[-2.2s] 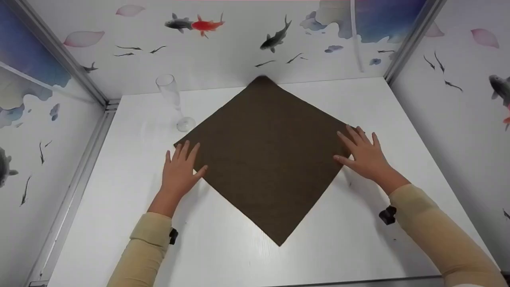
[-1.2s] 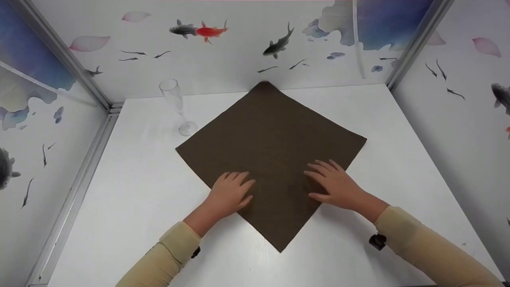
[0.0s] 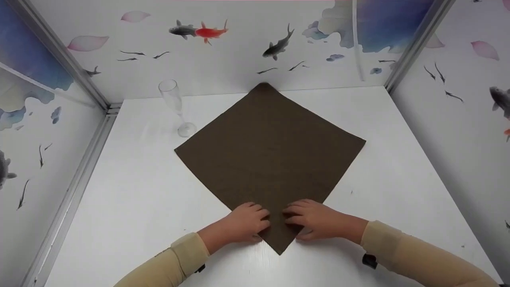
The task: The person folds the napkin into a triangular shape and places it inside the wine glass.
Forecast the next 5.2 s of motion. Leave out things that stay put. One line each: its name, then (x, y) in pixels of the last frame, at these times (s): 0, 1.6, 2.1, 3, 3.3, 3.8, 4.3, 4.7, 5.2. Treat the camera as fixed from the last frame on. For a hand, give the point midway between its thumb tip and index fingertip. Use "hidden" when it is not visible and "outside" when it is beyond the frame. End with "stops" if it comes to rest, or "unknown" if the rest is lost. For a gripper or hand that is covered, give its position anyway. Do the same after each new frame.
brown cloth napkin: (270, 159) (270, 155) (270, 152) (270, 149) (270, 148) (270, 148) (270, 149) (269, 152) (269, 156)
left hand: (268, 232) (268, 215) (266, 208) (258, 192) (259, 194) (259, 197) (255, 193) (253, 190) (251, 191)
right hand: (293, 231) (303, 216) (296, 205) (298, 186) (301, 185) (307, 186) (309, 188) (310, 187) (313, 190)

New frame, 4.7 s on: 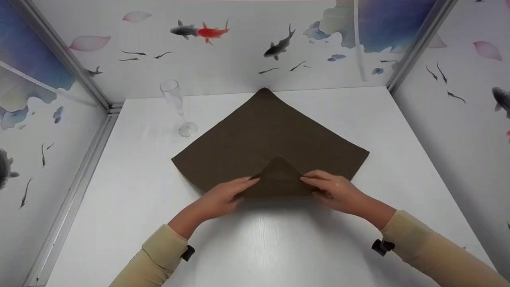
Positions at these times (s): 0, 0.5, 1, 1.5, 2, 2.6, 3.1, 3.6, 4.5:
left hand: (254, 190) (251, 191) (248, 179) (246, 155) (243, 148) (242, 141) (243, 132) (242, 129) (244, 120)
right hand: (311, 187) (313, 190) (314, 178) (306, 151) (304, 141) (302, 135) (300, 128) (296, 121) (291, 119)

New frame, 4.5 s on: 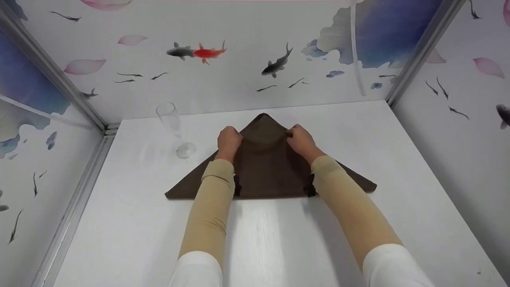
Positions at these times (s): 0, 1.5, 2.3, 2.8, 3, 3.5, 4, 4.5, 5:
left hand: (243, 140) (243, 133) (243, 129) (251, 129) (256, 132) (262, 143) (259, 154) (259, 162) (267, 178)
right hand: (291, 137) (285, 132) (280, 129) (279, 131) unknown

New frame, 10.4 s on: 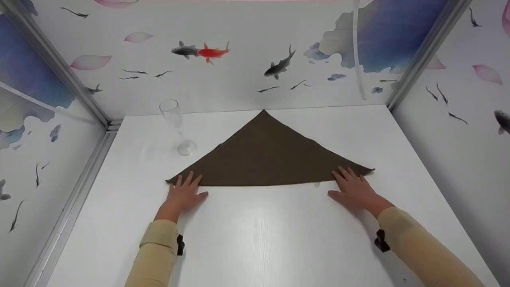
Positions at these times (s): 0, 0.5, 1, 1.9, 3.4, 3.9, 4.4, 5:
brown cloth napkin: (267, 158) (268, 157) (270, 156) (275, 153) stops
left hand: (208, 184) (210, 184) (213, 185) (213, 187) (224, 198) (223, 196) (222, 194) (227, 200)
right hand: (334, 183) (334, 176) (333, 172) (333, 162) (337, 157) (319, 165) (308, 174) (307, 173)

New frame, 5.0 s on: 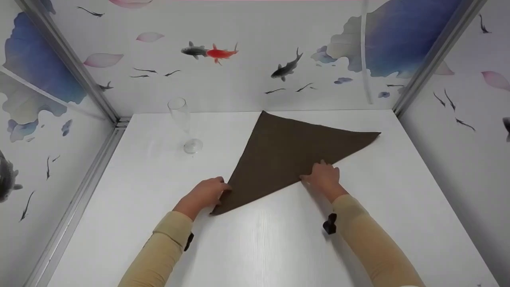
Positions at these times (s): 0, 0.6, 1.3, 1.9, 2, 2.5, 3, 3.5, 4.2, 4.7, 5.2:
brown cloth napkin: (282, 154) (284, 153) (287, 154) (287, 154) (287, 154) (288, 154) (292, 154) (297, 155) (302, 155) (305, 156) (309, 156)
left hand: (230, 199) (242, 199) (256, 203) (264, 202) (265, 202) (267, 202) (275, 204) (282, 204) (293, 206) unknown
right hand: (311, 175) (315, 168) (318, 166) (318, 162) (318, 161) (302, 170) (293, 193) (296, 200) (305, 209) (310, 217) (321, 215)

